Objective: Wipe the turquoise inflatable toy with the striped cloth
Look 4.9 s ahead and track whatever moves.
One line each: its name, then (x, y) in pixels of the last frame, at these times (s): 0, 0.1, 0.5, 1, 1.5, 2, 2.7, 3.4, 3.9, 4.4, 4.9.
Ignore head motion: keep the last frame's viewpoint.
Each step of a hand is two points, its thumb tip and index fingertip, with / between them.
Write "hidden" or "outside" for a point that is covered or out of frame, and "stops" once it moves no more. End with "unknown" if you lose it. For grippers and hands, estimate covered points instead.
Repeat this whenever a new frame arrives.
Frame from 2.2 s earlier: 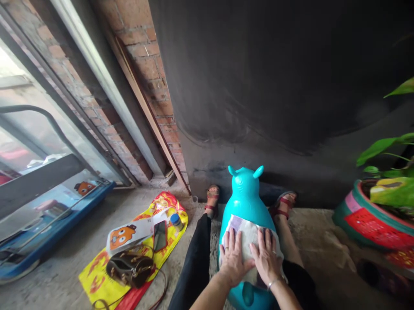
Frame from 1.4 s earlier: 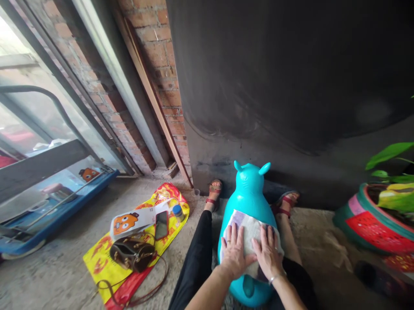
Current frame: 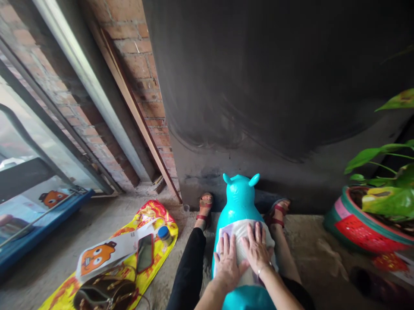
white and purple striped cloth: (242, 245) (244, 254) (243, 246) (243, 260) (242, 260) (239, 237) (238, 246) (234, 240) (238, 244) (242, 261) (242, 251)
left hand: (249, 263)/(232, 237) (252, 284)/(232, 248) (247, 257)/(230, 235) (249, 288)/(229, 254) (240, 277)/(229, 248) (239, 247)/(227, 231) (237, 259)/(224, 239) (234, 256)/(221, 238) (238, 254)/(223, 236) (240, 281)/(225, 251) (239, 270)/(229, 245)
right hand: (246, 238)/(249, 225) (248, 258)/(251, 242) (245, 234)/(246, 221) (250, 266)/(252, 248) (245, 260)/(249, 243) (241, 230)/(243, 216) (240, 241)/(242, 224) (236, 235)/(235, 220) (242, 238)/(246, 224) (246, 266)/(252, 252) (246, 254)/(251, 240)

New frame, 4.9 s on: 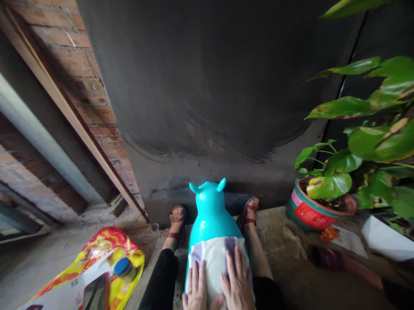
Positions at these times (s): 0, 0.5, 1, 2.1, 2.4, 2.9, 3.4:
white and purple striped cloth: (216, 267) (212, 252) (213, 267) (215, 269) (215, 270) (209, 243) (215, 262)
left hand: (213, 290)/(202, 264) (213, 262)/(200, 245) (213, 294)/(200, 267) (214, 299)/(197, 272) (213, 294)/(196, 269) (212, 255)/(196, 239) (215, 286)/(201, 254)
right hand: (220, 269)/(225, 251) (217, 243)/(220, 228) (217, 270)/(222, 248) (214, 285)/(220, 260) (217, 278)/(220, 255) (213, 238)/(216, 223) (223, 273)/(225, 254)

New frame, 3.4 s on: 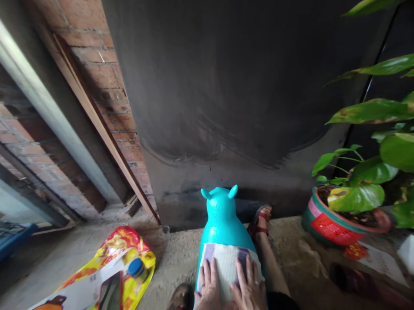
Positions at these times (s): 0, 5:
white and purple striped cloth: (228, 270) (232, 280)
left hand: (228, 295)/(213, 259) (228, 303)/(217, 272)
right hand: (236, 282)/(238, 262) (241, 283)/(248, 269)

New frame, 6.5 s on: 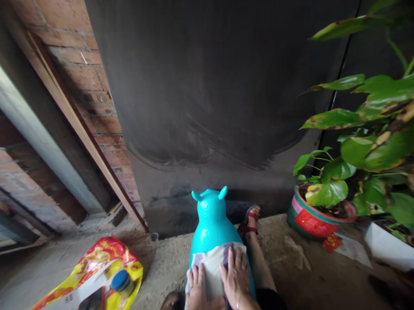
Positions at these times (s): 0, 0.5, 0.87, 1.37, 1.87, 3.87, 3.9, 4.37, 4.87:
white and purple striped cloth: (216, 270) (219, 283) (213, 263) (215, 271) (217, 282) (216, 279) (216, 278) (216, 279) (212, 255)
left hand: (215, 300)/(199, 266) outside/(198, 280) (213, 286)/(196, 263) (215, 292)/(196, 268) outside/(197, 279) outside/(197, 282) outside/(197, 282) outside/(195, 282) (214, 272)/(197, 254)
right hand: (224, 267)/(231, 250) (225, 291)/(232, 274) (221, 257)/(228, 241) (222, 264)/(229, 248) (224, 288)/(231, 271) (222, 290)/(230, 268) (222, 289)/(230, 268) (220, 288)/(232, 267) (215, 247)/(223, 231)

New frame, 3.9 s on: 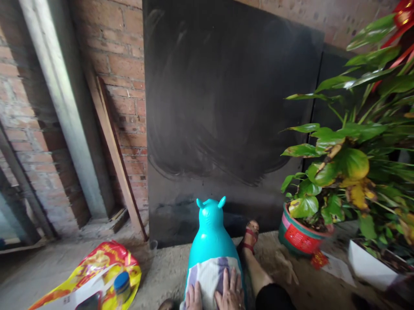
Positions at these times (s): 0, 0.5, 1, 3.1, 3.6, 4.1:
white and purple striped cloth: (212, 281) (212, 281) (209, 260) (213, 266) (213, 256) (213, 275)
left hand: outside/(194, 285) outside/(193, 284) (211, 276)/(195, 260) (208, 288)/(201, 265) (212, 270)/(200, 249) (209, 304)/(199, 269)
right hand: (218, 290)/(225, 271) (216, 289)/(227, 271) (213, 253)/(221, 239) (221, 277)/(224, 263) (218, 247)/(220, 236) (217, 293)/(221, 276)

